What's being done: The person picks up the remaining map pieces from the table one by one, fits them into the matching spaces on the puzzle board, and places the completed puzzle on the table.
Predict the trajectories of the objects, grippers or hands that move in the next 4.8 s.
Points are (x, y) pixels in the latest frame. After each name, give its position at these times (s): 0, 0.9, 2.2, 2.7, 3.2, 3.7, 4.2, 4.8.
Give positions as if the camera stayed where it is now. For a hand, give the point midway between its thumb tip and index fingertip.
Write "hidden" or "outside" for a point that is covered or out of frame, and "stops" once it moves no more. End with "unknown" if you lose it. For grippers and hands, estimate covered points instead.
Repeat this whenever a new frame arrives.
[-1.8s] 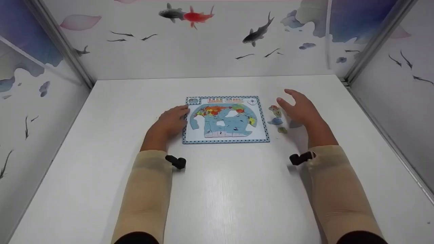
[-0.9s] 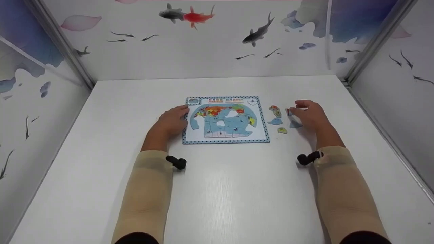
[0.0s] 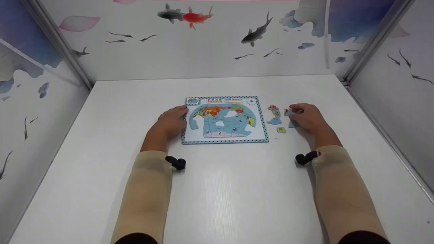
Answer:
small blue map piece with red land tip: (289, 113) (286, 111) (261, 116) (254, 121) (251, 126) stops
right hand: (292, 113) (287, 112) (262, 118) (256, 122) (253, 127) stops

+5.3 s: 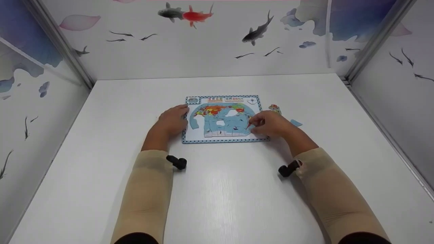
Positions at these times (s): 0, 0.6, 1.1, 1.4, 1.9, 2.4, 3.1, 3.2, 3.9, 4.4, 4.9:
right hand: (253, 128) (259, 123) (274, 112) (278, 111) (280, 112) (291, 114) (297, 122) stops

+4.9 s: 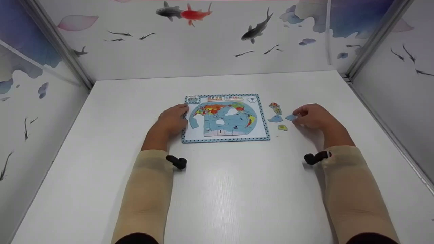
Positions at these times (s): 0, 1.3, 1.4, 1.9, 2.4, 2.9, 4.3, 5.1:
triangular blue ocean map piece: (291, 117) (291, 116) (291, 116) (291, 117) (291, 117) (291, 116) (260, 110) (236, 113)
right hand: (296, 119) (296, 116) (296, 116) (298, 118) (297, 119) (294, 118) (263, 112) (237, 116)

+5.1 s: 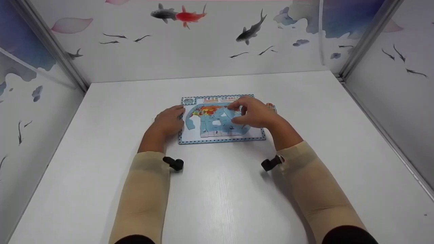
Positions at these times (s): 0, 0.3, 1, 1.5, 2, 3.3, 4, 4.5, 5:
triangular blue ocean map piece: (232, 114) (230, 114) (210, 118) (197, 124) (196, 129) stops
right hand: (233, 116) (232, 117) (212, 121) (200, 126) (199, 133) (200, 135) (199, 135) (200, 135) (201, 129)

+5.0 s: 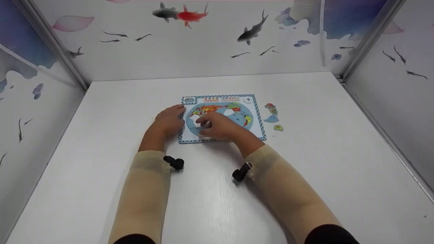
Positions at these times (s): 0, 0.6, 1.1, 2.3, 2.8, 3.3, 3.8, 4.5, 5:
right hand: (201, 129) (210, 114) (216, 106) (272, 99) (276, 104) (278, 109) (278, 109) (275, 110) (273, 110)

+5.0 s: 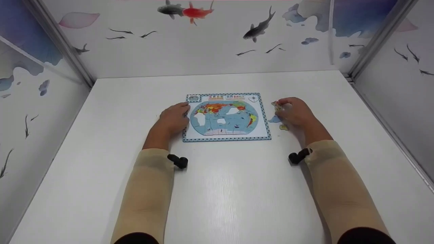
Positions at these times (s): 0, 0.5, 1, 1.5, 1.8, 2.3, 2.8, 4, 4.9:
multicolored Africa map piece: (277, 107) (278, 107) (273, 104) (267, 101) (259, 101) (250, 102) (237, 104) (201, 112) (201, 118)
right hand: (279, 109) (280, 109) (276, 106) (269, 103) (260, 103) (251, 104) (236, 105) (201, 113) (203, 121)

